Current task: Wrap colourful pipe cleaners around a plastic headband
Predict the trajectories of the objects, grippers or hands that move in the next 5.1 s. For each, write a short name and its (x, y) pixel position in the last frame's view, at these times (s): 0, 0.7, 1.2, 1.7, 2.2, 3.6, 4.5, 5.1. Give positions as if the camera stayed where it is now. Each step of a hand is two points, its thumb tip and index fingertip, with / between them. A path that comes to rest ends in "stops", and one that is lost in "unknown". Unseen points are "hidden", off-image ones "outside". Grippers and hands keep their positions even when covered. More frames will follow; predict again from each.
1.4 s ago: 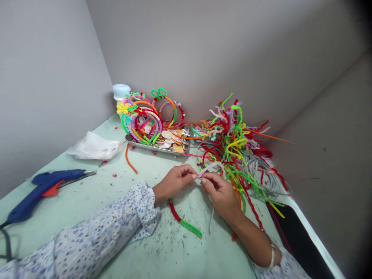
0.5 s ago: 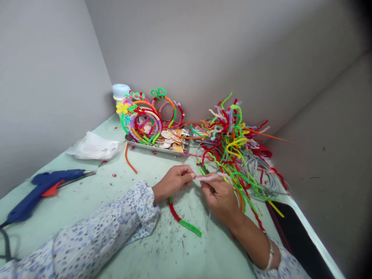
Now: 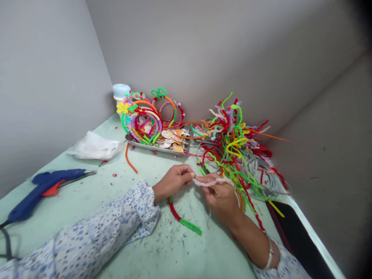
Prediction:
pale pink pipe cleaner: (221, 181) (217, 197) (219, 205) (222, 208) (221, 226) (221, 228) (227, 222) (223, 222)
right hand: (205, 186)/(195, 180) (203, 179)/(199, 175) (200, 179)/(199, 182) (199, 180)/(200, 183) (200, 182)/(199, 183) (202, 178)/(199, 176) (198, 182)/(198, 175) (201, 181)/(199, 176)

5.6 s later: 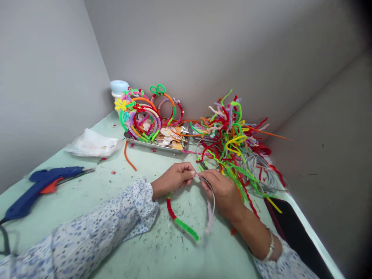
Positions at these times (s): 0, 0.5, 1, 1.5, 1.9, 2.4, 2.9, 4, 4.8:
pale pink pipe cleaner: (210, 217) (227, 225) (221, 206) (230, 219) (206, 168) (210, 168) (212, 169) (222, 169) (221, 170)
right hand: (204, 180)/(198, 176) (205, 184)/(199, 179) (206, 173)/(204, 173) (203, 171)/(197, 176) (203, 172)/(199, 173) (203, 173)/(199, 175) (201, 174)/(199, 175) (201, 177)/(199, 176) (202, 178)/(198, 176)

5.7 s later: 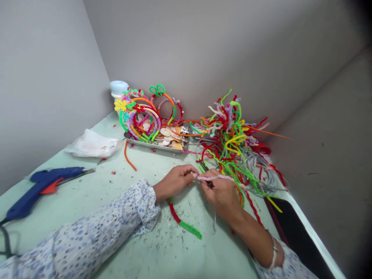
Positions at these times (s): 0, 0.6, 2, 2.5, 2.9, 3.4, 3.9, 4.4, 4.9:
pale pink pipe cleaner: (224, 177) (227, 176) (225, 180) (224, 179) (225, 184) (226, 186) (226, 186) (227, 190) (227, 190)
right hand: (203, 179)/(200, 182) (203, 178)/(199, 177) (200, 187)/(195, 187) (206, 181)/(198, 175) (204, 177)/(201, 172) (203, 178)/(200, 174) (203, 178)/(201, 175) (205, 173)/(205, 171) (200, 176)/(199, 176)

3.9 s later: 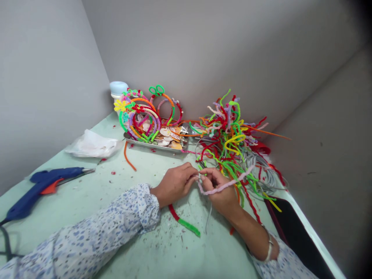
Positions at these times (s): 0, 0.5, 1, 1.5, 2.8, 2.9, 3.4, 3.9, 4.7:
pale pink pipe cleaner: (225, 186) (226, 189) (226, 190) (233, 210) (216, 226) (222, 220) (222, 217) (236, 230) (208, 165)
left hand: (196, 178)/(198, 180) (196, 175)/(199, 175) (195, 172)/(198, 174) (196, 174)/(198, 175) (197, 179)/(198, 181) (198, 178)/(197, 181) (198, 176)/(197, 181) (198, 176)/(198, 179) (194, 167)/(195, 170)
right hand: (202, 178)/(200, 175) (205, 173)/(204, 171) (199, 176)/(199, 176) (198, 177)/(200, 175) (205, 181)/(198, 179) (205, 181)/(198, 178) (205, 180)/(199, 176) (205, 176)/(200, 174) (213, 168)/(207, 169)

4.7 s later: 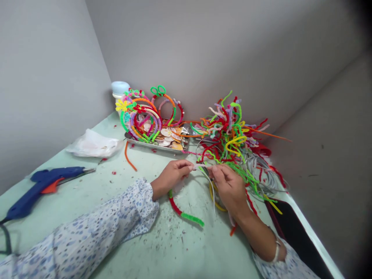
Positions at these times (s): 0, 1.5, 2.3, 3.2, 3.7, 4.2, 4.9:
pale pink pipe cleaner: (208, 166) (210, 166) (225, 166) (224, 173) (226, 177) (226, 179) (223, 175)
left hand: (194, 168)/(196, 171) (197, 175)/(199, 178) (196, 175)/(198, 178) (195, 176)/(200, 180) (195, 176)/(200, 178) stops
right hand: (214, 169)/(207, 170) (204, 171)/(201, 169) (201, 176)/(199, 171) (201, 176)/(199, 176) (201, 177)/(197, 178) (201, 179)/(196, 181) (202, 177)/(198, 175)

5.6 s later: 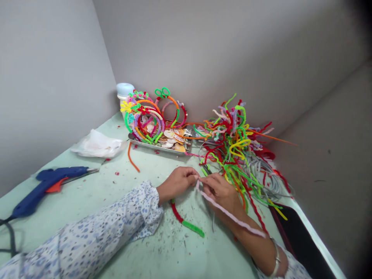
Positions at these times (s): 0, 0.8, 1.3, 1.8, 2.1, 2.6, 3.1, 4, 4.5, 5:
pale pink pipe cleaner: (227, 212) (226, 210) (228, 210) (227, 222) (223, 224) (223, 224) (223, 224) (221, 226) (223, 225) (224, 226)
left hand: (198, 178)/(199, 184) (201, 175)/(199, 181) (201, 178)/(201, 181) (201, 179)/(201, 182) (201, 180)/(202, 182) (201, 179)/(202, 181) (200, 179)/(202, 181) (201, 179)/(202, 176) (200, 176)/(200, 179) (201, 177)/(199, 181)
right hand: (206, 185)/(198, 181) (206, 181)/(202, 179) (205, 180)/(203, 179) (205, 181)/(203, 178) (205, 180)/(204, 178) (208, 179)/(205, 177) (207, 179)/(205, 176) (207, 179)/(205, 176) (208, 176)/(205, 176) (202, 181)/(201, 177)

